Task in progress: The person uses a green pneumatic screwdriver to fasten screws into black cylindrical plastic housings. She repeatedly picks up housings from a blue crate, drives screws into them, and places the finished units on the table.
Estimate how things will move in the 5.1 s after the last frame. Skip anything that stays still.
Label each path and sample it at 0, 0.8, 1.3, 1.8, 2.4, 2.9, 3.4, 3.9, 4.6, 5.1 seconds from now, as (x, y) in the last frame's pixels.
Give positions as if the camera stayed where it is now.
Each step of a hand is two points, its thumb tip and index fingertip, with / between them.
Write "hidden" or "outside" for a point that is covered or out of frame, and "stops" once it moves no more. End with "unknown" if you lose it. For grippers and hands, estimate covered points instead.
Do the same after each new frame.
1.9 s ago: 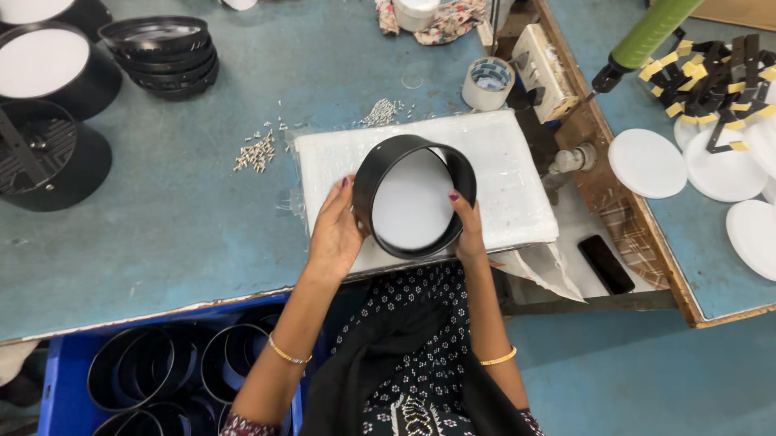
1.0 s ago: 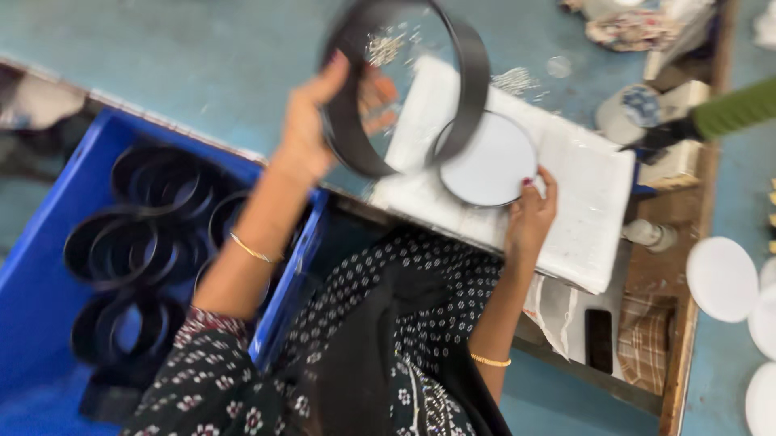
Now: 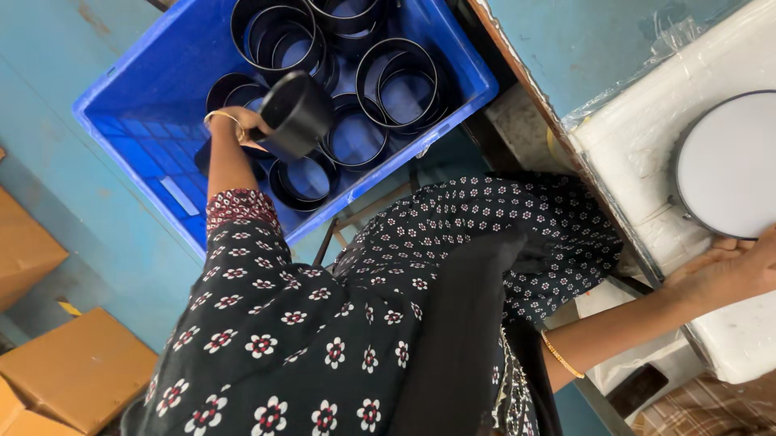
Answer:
black hollow ring housing: (295, 115) (300, 118) (279, 173) (302, 182) (311, 192) hidden hidden hidden hidden hidden
black round finned base plate: (746, 166) (746, 166) (746, 166) (746, 166) (754, 188) (758, 230) (759, 192) outside outside (774, 226)
white diffuser disc: (747, 166) (747, 166) (747, 166) (747, 166) (752, 186) (727, 241) (730, 202) (741, 229) (751, 238) (752, 242)
left hand: (285, 134)/(291, 130) (297, 141)/(305, 139) (268, 175)/(268, 170) (284, 194)/(271, 194) (452, 170)/(452, 169) (698, 227)/(761, 211) (707, 191)/outside (721, 211)/(775, 182) (737, 235)/(751, 202) (732, 238)/(745, 208)
right hand: outside/(759, 238) (761, 239)/(762, 239) unknown

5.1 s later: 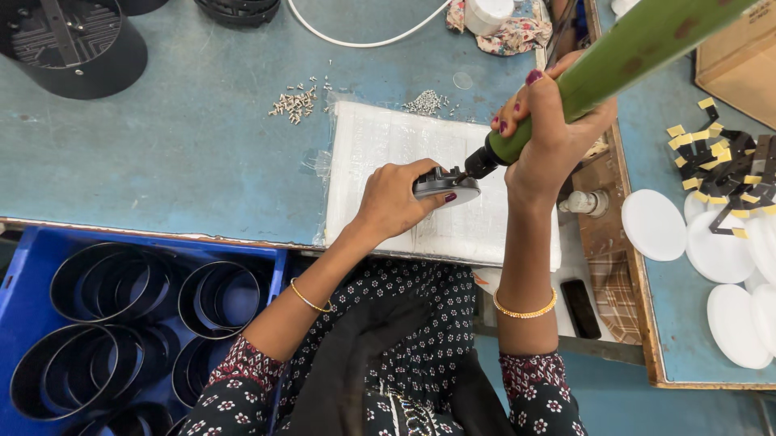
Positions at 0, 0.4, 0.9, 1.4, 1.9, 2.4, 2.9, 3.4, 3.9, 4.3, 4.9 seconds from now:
black round finned base plate: (445, 184) (449, 185) (446, 182) (443, 184) (443, 184) (404, 165) (435, 151) (448, 170) (454, 170) (461, 174) (464, 175)
white diffuser disc: (451, 196) (456, 197) (453, 194) (447, 196) (449, 196) (405, 170) (434, 163) (450, 186) (459, 184) (468, 187) (470, 188)
green powered screwdriver: (582, 85) (573, 94) (597, 104) (603, 46) (627, 24) (743, 117) (743, 117) (688, 71) (628, 86) (598, 84) (598, 85)
left hand: (450, 199)/(440, 182) (455, 197)/(445, 178) (453, 198)/(444, 179) (447, 202)/(442, 180) (446, 202)/(442, 178) (386, 158)/(385, 143) (416, 173)/(372, 126) (449, 187)/(456, 150) (459, 186)/(450, 167) (467, 188)/(459, 166) (469, 189)/(460, 170)
right hand: (537, 77)/(554, 73) (534, 85)/(540, 98) (563, 67)/(572, 73) (489, 124)/(494, 106) (482, 108)/(483, 100) (469, 110)/(451, 104) (461, 175)/(476, 126) (651, 42)/(775, 38) (628, 40)/(670, 15) (610, 34)/(655, 8) (615, 37)/(653, 7)

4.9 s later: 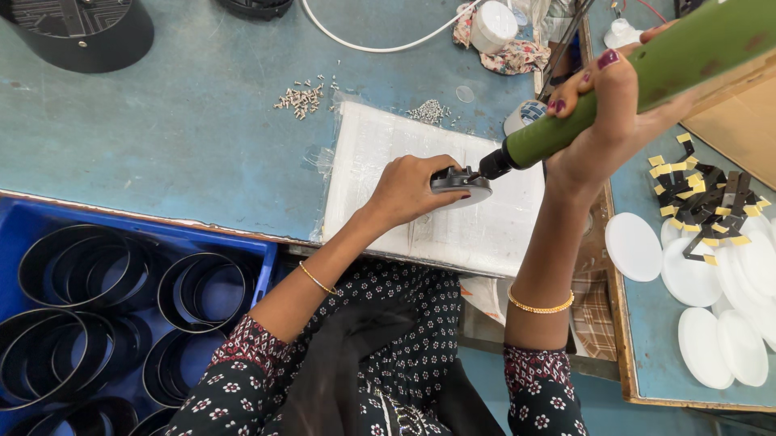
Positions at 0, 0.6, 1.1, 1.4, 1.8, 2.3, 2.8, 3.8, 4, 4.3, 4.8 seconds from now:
black round finned base plate: (460, 183) (461, 183) (459, 182) (455, 184) (454, 187) (449, 198) (450, 208) (429, 166) (432, 166) (422, 171) (343, 173)
white diffuser disc: (464, 196) (465, 196) (463, 196) (459, 198) (458, 201) (454, 209) (449, 197) (440, 176) (441, 176) (432, 193) (641, 321)
green powered screwdriver: (606, 99) (599, 109) (610, 98) (610, 84) (618, 47) (639, 70) stops
left hand: (465, 197)/(457, 178) (469, 198)/(460, 176) (465, 197)/(458, 176) (459, 198)/(453, 179) (458, 200)/(452, 180) (452, 213)/(448, 190) (451, 224)/(450, 201) (433, 165)/(420, 161) (434, 160)/(422, 161) (417, 155)/(408, 153) (298, 164)/(302, 154)
right hand: (616, 62)/(650, 38) (611, 71)/(654, 47) (629, 52)/(659, 34) (618, 46)/(653, 23) (480, 114)/(480, 112) (467, 124)/(460, 122) (449, 123)/(442, 119) (448, 186)/(455, 170) (451, 185)/(455, 169) (460, 199)/(470, 188) (670, 357)/(673, 358)

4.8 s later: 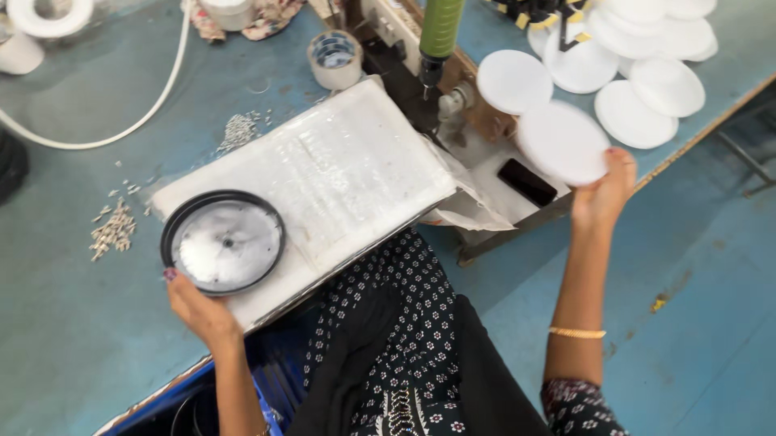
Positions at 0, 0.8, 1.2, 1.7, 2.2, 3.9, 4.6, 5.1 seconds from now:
white diffuser disc: (563, 143) outside outside hidden hidden hidden hidden hidden
white diffuser disc: (514, 82) (514, 82) (514, 78) (610, 28) outside hidden hidden hidden
black cylindrical light housing with bracket: outside outside outside outside outside outside outside (17, 262)
left hand: (167, 278)/(173, 260) (182, 277)/(209, 278) (185, 272)/(206, 270) stops
right hand: (611, 149)/(614, 147) (615, 18)/outside (495, 118)/(506, 81) (663, 8)/(655, 28) outside (324, 163)/(319, 167) (325, 158)/(320, 161) (303, 179)/(295, 160)

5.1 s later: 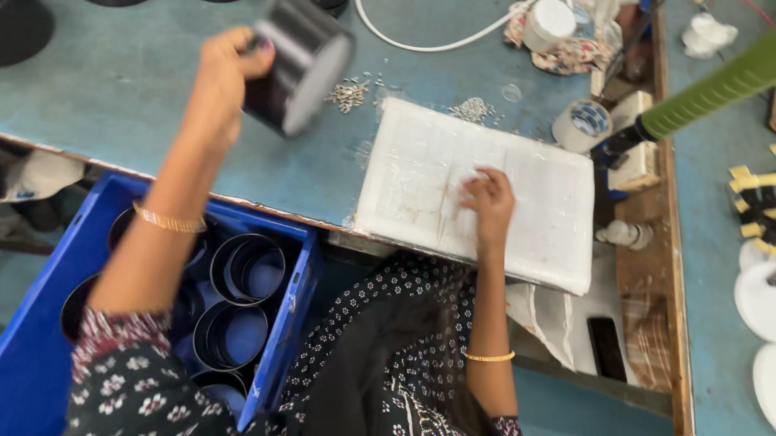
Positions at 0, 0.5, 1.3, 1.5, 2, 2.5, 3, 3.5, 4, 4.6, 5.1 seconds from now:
green powered screwdriver: (703, 93) (703, 93) outside (736, 71) (671, 53) (628, 56) (652, 65) (673, 52) (590, 34) (603, 44) (649, 42)
black cylindrical light housing with bracket: (295, 67) (454, 198) (464, 200) (463, 201) (464, 207) (465, 204) (464, 201) (466, 203) (483, 203) (483, 203) (476, 201)
small silver screw: hidden hidden (504, 174) (504, 174) (507, 178) (506, 176) (510, 171) (523, 171) (458, 142) hidden hidden
left hand: (274, 48)/(278, 56) (454, 142)/(447, 162) (505, 148)/(460, 177) (503, 149)/(458, 178) (502, 152)/(460, 183) (502, 150)/(459, 181) (508, 150)/(501, 151) (518, 175)/(511, 170) (453, 145)/(455, 147) (372, 82)/(360, 54) (455, 222)/(457, 162)
right hand: (474, 182)/(479, 165) (470, 208)/(503, 156) outside (764, 44)/(775, 48) (703, 42)/(706, 49) (689, 53)/(678, 73) (697, 42)/(694, 58) outside/(734, 7) (606, 5)/outside (610, 21)/(660, 4) outside

